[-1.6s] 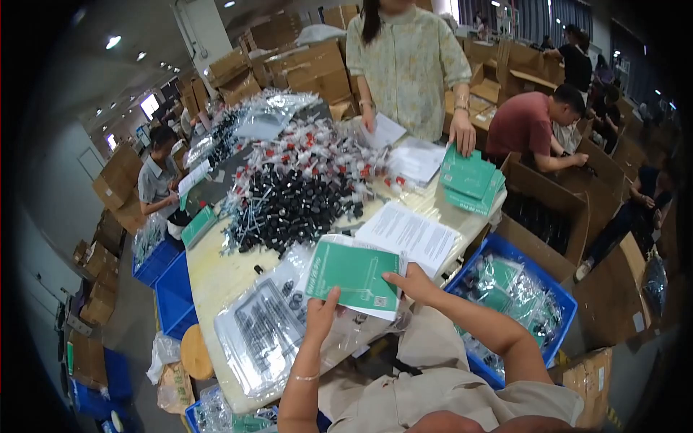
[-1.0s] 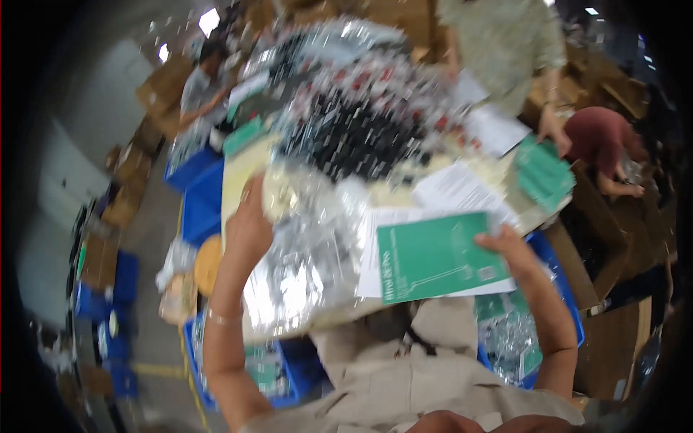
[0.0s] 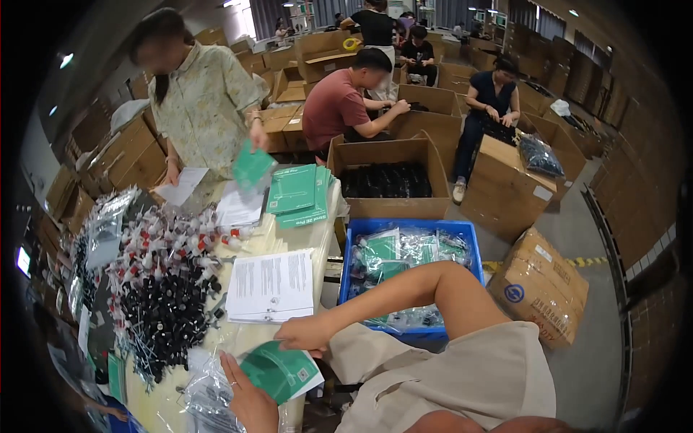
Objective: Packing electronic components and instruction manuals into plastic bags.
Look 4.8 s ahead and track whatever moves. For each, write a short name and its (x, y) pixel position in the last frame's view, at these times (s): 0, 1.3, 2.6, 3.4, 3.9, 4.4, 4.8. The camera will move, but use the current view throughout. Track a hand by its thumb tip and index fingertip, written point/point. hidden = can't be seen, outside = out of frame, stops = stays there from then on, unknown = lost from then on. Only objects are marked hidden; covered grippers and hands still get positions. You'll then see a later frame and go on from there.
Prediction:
green manual with white sheet: (277, 370) (209, 409) (213, 424) (205, 430) outside outside outside
clear plastic bag: (222, 390) (220, 399) (221, 413) (210, 417) (207, 423) (214, 424) (214, 423)
small red-capped bottles: hidden hidden hidden (203, 312) (215, 424) outside outside
left hand: (255, 391)/(228, 356) (231, 400)/(208, 379) (235, 396)/(214, 380) (228, 401)/(198, 384) (238, 411)/(210, 381) (245, 402)/(219, 384) (243, 399)/(219, 381)
right hand: (282, 348)/(292, 352) (260, 338)/(245, 328) (276, 292)/(267, 270) (197, 312)/(200, 317) (212, 406)/(221, 411) (217, 326)/(214, 323) (220, 289)/(212, 283)

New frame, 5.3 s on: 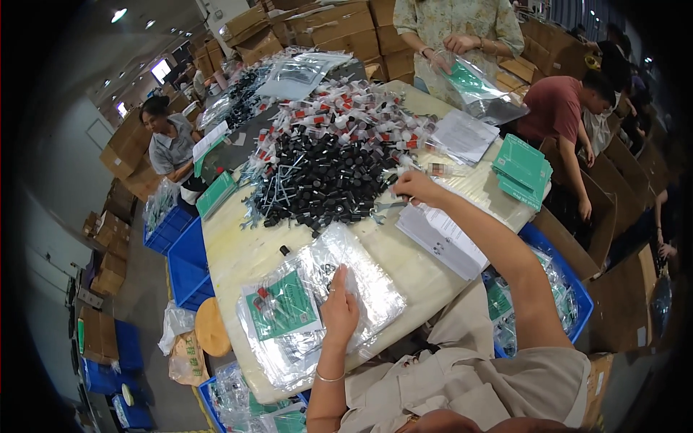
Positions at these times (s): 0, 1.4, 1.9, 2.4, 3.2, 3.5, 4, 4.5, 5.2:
green manual with white sheet: (281, 306) (279, 311) (272, 311) (296, 323) (292, 316) (292, 319) (293, 319) (297, 320) (285, 318)
clear plastic bag: (298, 299) (297, 304) (281, 308) (298, 314) (297, 300) (296, 302) (296, 301) (301, 305) (286, 307)
small red-capped bottles: (264, 300) (263, 304) (259, 307) (280, 316) (274, 318) (274, 322) (274, 321) (279, 322) (268, 319)
hex key and small hardware: hidden (272, 183) (347, 258) (304, 296) (287, 328) (289, 331) (290, 329) (296, 331) (284, 327)
black knob screws: hidden hidden hidden hidden hidden hidden hidden (296, 138) (342, 261)
left hand: (346, 294)/(342, 267) (338, 297)/(337, 274) (332, 294)/(320, 259) (365, 295)/(364, 253) (354, 279)/(344, 251) (357, 281)/(346, 253) (359, 280)/(347, 251) (363, 282)/(352, 252) (343, 273)/(322, 242)
right hand: (394, 185)/(396, 189) (278, 191)/(284, 187) (358, 262)/(362, 261) (326, 295)/(321, 300) (332, 133)/(330, 133) (326, 124)/(325, 121) (314, 108)/(316, 104) (296, 139)/(298, 135) (343, 261)/(345, 263)

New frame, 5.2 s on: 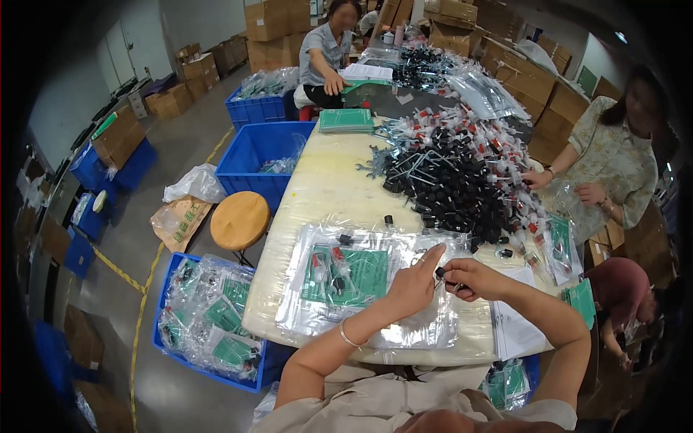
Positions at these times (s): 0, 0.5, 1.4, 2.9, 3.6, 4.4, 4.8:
clear plastic bag: (366, 271) (364, 285) (598, 384) (476, 402) (510, 408) stops
small red-capped bottles: (329, 264) (327, 279) hidden hidden hidden hidden hidden
black knob screws: (442, 273) (348, 259) hidden hidden hidden hidden hidden
left hand: (428, 280)/(439, 245) (422, 289)/(445, 248) (595, 335)/(634, 299) (440, 323)/(449, 307) (420, 302)/(409, 288) (398, 291)/(389, 281) (431, 297)/(429, 288)
right hand: (445, 274)/(441, 275) (408, 282)/(398, 262) (610, 359)/(612, 349) (435, 418)/(450, 403) (482, 383)/(476, 374) (417, 329)/(425, 307) (431, 320)/(433, 296)

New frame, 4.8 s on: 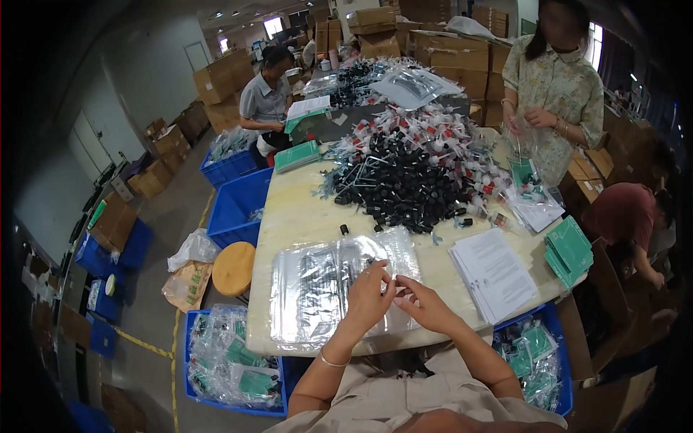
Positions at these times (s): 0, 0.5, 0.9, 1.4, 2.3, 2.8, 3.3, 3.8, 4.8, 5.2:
clear plastic bag: (344, 287) (355, 285) (365, 279) (366, 281) (359, 281) (351, 285) (356, 287) (359, 283) (349, 290) (350, 293)
white instruction sheet: (493, 274) (493, 274) (493, 274) (493, 274) (493, 274) (493, 274) (493, 274) (490, 273) (391, 284) (390, 287)
left hand: (391, 283)/(387, 275) (387, 294)/(370, 261) (371, 291)/(364, 255) (372, 292)/(370, 276) (328, 276)/(327, 280) (319, 289)/(328, 265) (323, 267)/(345, 241) (350, 289)/(376, 274) (374, 282)/(372, 274) (374, 286)/(371, 277)
right hand: (397, 303)/(396, 281) (388, 274)/(389, 284) (382, 272)/(381, 284) (371, 283)/(372, 291) (354, 284)/(357, 295) (355, 291)/(362, 305) (480, 293)/(486, 284) (488, 314)/(498, 304) (510, 248)/(517, 237) (548, 251)/(557, 243)

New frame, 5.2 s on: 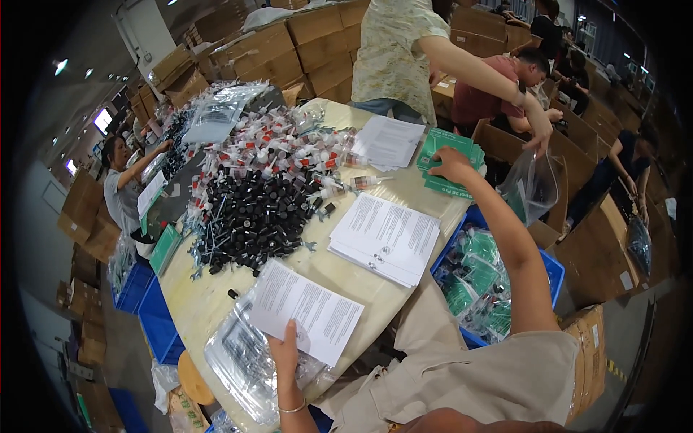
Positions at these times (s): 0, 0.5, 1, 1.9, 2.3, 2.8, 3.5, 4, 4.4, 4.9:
clear plastic bag: (279, 341) (279, 347) (286, 355) (292, 351) (243, 386) outside outside (215, 375) (214, 366) (232, 361)
white instruction sheet: (306, 312) (303, 310) (288, 313) (279, 312) (263, 347) (276, 404) (273, 414) (238, 365) (248, 364) (251, 358)
green manual: (446, 152) (417, 140) (289, 257) (270, 317) (251, 357) (266, 416) (254, 419) (227, 369) (236, 366) (241, 362)
left hand: (291, 323)/(284, 316) (289, 324)/(283, 314) (272, 325)/(273, 311) (265, 331)/(266, 321) (224, 416)/(203, 395) outside/(240, 428) (277, 424)/(257, 396) (267, 390)/(262, 360) (249, 372)/(238, 343) (283, 372)/(277, 337)
right hand: (432, 174)/(437, 160) (428, 152)/(429, 150) (322, 275)/(318, 272) (315, 306)/(307, 291) (266, 314)/(273, 319) (267, 388)/(281, 390) (272, 400)/(282, 403) (250, 361)/(253, 366) (265, 348)/(273, 357) (266, 351)/(270, 352)

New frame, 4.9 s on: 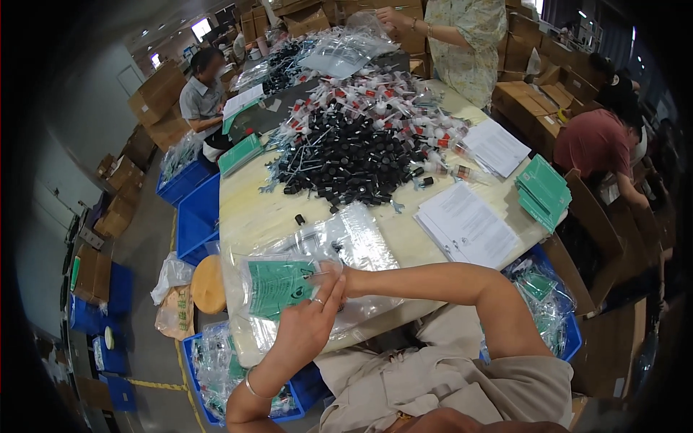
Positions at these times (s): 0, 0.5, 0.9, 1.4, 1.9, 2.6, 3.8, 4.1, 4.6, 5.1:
clear plastic bag: (279, 284) (273, 299) (242, 237) (289, 234) (286, 261) (292, 266) stops
white instruction sheet: (290, 289) (284, 307) (290, 279) (300, 242) (299, 272) (303, 271) stops
green manual: (283, 288) (276, 308) (240, 243) (287, 238) (284, 270) stops
small red-capped bottles: (460, 173) (460, 173) (458, 156) (422, 152) (309, 247) (250, 256) (249, 259) stops
hex key and small hardware: hidden hidden hidden hidden hidden hidden (443, 146) (447, 173) (448, 149) (427, 184)
left hand: (324, 314)/(338, 277) (306, 306)/(319, 270) (217, 241)/(227, 197) (293, 278)/(308, 253) (324, 290)/(328, 252) (344, 296)/(345, 268) (344, 293)/(345, 265) stops
right hand: (311, 287)/(313, 290) (408, 189)/(403, 180) (462, 166)/(462, 161) (418, 163)/(424, 165) (311, 247)/(302, 250) (424, 167)/(424, 165) (445, 148)/(443, 143) (452, 176)/(452, 173) (456, 152)/(455, 148) (430, 191)/(422, 171)

